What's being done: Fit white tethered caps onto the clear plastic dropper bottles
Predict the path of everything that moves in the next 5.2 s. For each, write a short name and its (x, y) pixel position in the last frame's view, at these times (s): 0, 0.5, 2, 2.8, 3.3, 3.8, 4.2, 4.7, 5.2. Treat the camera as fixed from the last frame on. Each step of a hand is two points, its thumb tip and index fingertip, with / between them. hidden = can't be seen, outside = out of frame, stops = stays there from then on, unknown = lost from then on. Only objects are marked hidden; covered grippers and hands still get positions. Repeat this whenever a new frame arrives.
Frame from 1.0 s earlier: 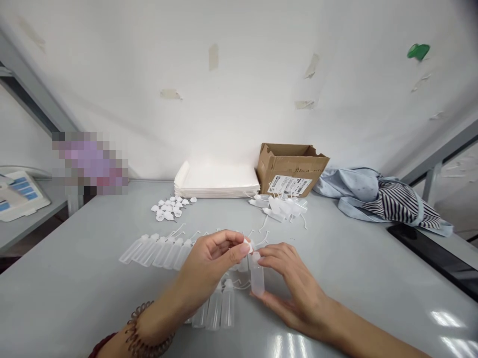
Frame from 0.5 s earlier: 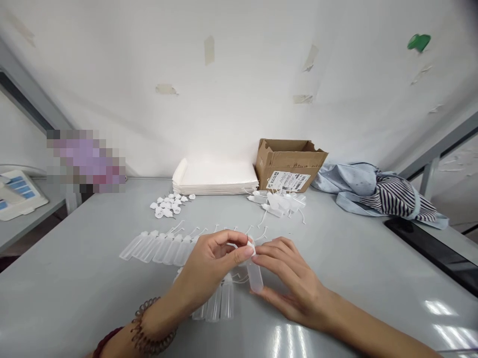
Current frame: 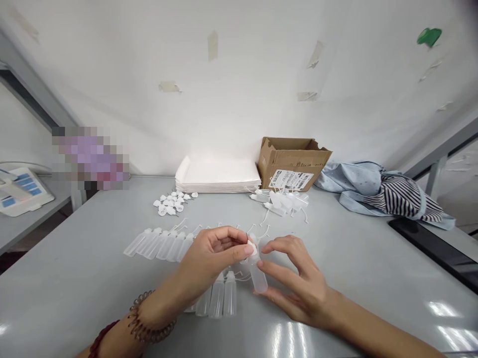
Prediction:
clear plastic dropper bottle: (258, 274) (261, 259) (262, 259) (266, 257) (269, 253) (269, 257) (265, 261) (268, 283) (265, 262)
white needle-tip cap: (251, 247) (245, 239) (244, 252) (248, 254) (250, 250) (253, 256) (248, 254) (253, 268) (248, 253)
left hand: (254, 247)/(251, 247) (246, 239)/(243, 229) (236, 225)/(236, 237) (251, 246)/(244, 265) (253, 253)/(254, 256) (250, 261)/(261, 261) (250, 260)/(254, 262) (260, 271)/(257, 278) (252, 246)/(235, 269)
right hand: (266, 281)/(259, 269) (271, 274)/(264, 256) (274, 272)/(261, 255) (279, 265)/(272, 251) (279, 259)/(271, 248) (275, 249)/(271, 264) (266, 274)/(258, 260) (272, 291)/(262, 305) (264, 272)/(261, 281)

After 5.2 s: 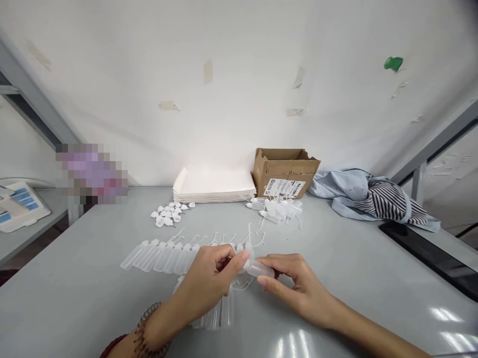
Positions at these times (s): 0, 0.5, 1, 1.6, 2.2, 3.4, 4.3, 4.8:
clear plastic dropper bottle: (260, 270) (264, 269) (265, 264) (266, 258) hidden hidden hidden hidden
clear plastic dropper bottle: (228, 309) (228, 309) (228, 309) (228, 309) (228, 309) (228, 309) (228, 308) (241, 291)
white needle-tip cap: hidden hidden hidden hidden hidden hidden (167, 228) (203, 223)
left hand: (248, 254)/(231, 278) (251, 260)/(243, 281) (248, 266)/(251, 269) (245, 266)/(250, 265) (230, 236)/(229, 230) (170, 223)/(174, 219) (163, 231)/(172, 229) (203, 226)/(205, 222)
right hand: (259, 279)/(257, 289) (267, 281)/(252, 266) (266, 263)/(252, 270) (277, 251)/(263, 232) unknown

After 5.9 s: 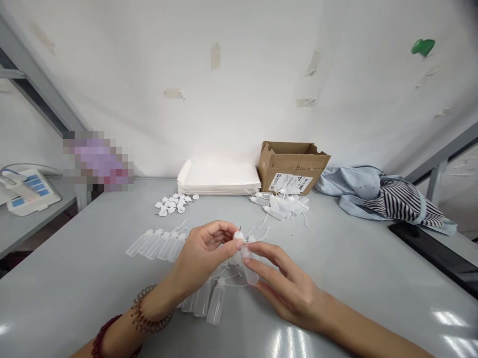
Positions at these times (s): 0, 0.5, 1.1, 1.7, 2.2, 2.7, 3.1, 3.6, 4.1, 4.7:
clear plastic dropper bottle: (249, 268) (249, 268) (252, 265) (258, 252) (262, 258) (259, 259) (258, 263) (261, 265) (261, 258) (261, 258)
white needle-tip cap: (239, 237) (244, 239) (239, 242) (241, 247) (243, 251) (246, 251) (242, 256) (245, 259) stops
left hand: (244, 240)/(240, 237) (246, 239)/(245, 245) (244, 241)/(243, 245) (244, 246)/(243, 250) (242, 254)/(252, 254) (248, 249)/(254, 251) (244, 258)/(257, 251) (247, 254)/(241, 276) (247, 257)/(252, 259) (251, 258)/(246, 268)
right hand: (263, 280)/(245, 263) (264, 278)/(247, 264) (267, 269)/(256, 262) (272, 264)/(262, 247) (265, 250)/(271, 280) (265, 246)/(265, 274) (264, 251)/(263, 281) (273, 273)/(255, 258) (270, 252)/(263, 270) (275, 257)/(258, 253)

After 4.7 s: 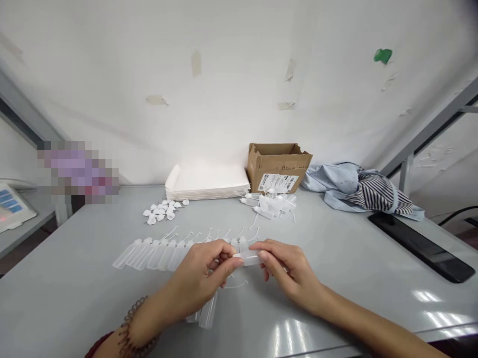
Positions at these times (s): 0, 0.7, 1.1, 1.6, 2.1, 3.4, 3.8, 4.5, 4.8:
clear plastic dropper bottle: (252, 258) (252, 254) (253, 255) (251, 252) (283, 194) hidden hidden hidden hidden
white needle-tip cap: (238, 258) (236, 255) (240, 260) (238, 256) (273, 188) hidden hidden hidden hidden
clear plastic dropper bottle: (208, 313) (208, 313) (208, 313) (208, 313) (208, 313) (208, 313) (208, 306) (248, 255) (247, 256)
white needle-tip cap: hidden hidden hidden hidden hidden (194, 207) (200, 212) (226, 236) (230, 238)
left hand: (241, 258)/(238, 269) (241, 258)/(234, 280) (240, 265)/(232, 281) (238, 263)/(241, 265) (216, 231)/(219, 225) (191, 211)/(194, 208) (199, 216)/(200, 214) (224, 237)/(222, 234) (232, 241)/(231, 240)
right hand: (264, 255)/(249, 253) (257, 251)/(244, 254) (260, 249)/(247, 251) (256, 247)/(246, 253) (288, 194)/(290, 206) (230, 301)/(230, 302) (197, 344)/(210, 284) (249, 272)/(242, 231) (249, 275)/(236, 230)

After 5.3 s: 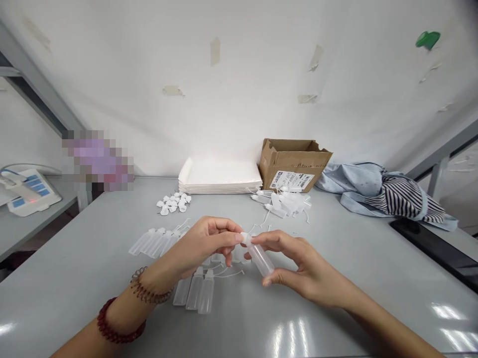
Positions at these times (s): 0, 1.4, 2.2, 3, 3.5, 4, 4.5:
clear plastic dropper bottle: (261, 260) (261, 238) (258, 239) (261, 240) stops
left hand: (246, 236)/(246, 244) (243, 242)/(249, 242) (247, 245)/(243, 244) (249, 232)/(237, 258) (247, 241)/(245, 246) (249, 234)/(235, 262) (250, 240)/(248, 254)
right hand: (261, 281)/(247, 243) (266, 224)/(271, 256) (262, 238)/(260, 249) (265, 248)/(261, 242) (260, 233)/(271, 259) (260, 242)/(261, 255) (261, 235)/(272, 259)

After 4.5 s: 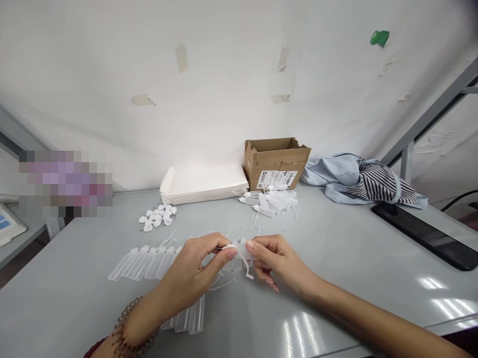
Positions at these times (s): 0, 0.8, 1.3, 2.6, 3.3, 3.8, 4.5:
clear plastic dropper bottle: (246, 250) (268, 207) (283, 186) hidden hidden hidden hidden
white needle-tip cap: (231, 249) (256, 208) (270, 182) hidden hidden hidden hidden
clear plastic dropper bottle: (196, 315) (196, 315) (196, 315) (196, 315) (198, 330) (230, 269) (227, 262)
white needle-tip cap: hidden hidden hidden hidden (170, 216) (186, 220) (223, 230)
left hand: (235, 248)/(236, 261) (185, 204)/(188, 207) (160, 200)/(163, 200) (171, 220)/(174, 222) (171, 220)/(172, 223) (184, 218)/(185, 218) (222, 227)/(227, 219)
right hand: (246, 241)/(261, 264) (272, 200)/(276, 217) (283, 192)/(278, 185) (181, 357)/(194, 285) (197, 355)/(200, 299) (233, 276)/(228, 250) (230, 278)/(223, 242)

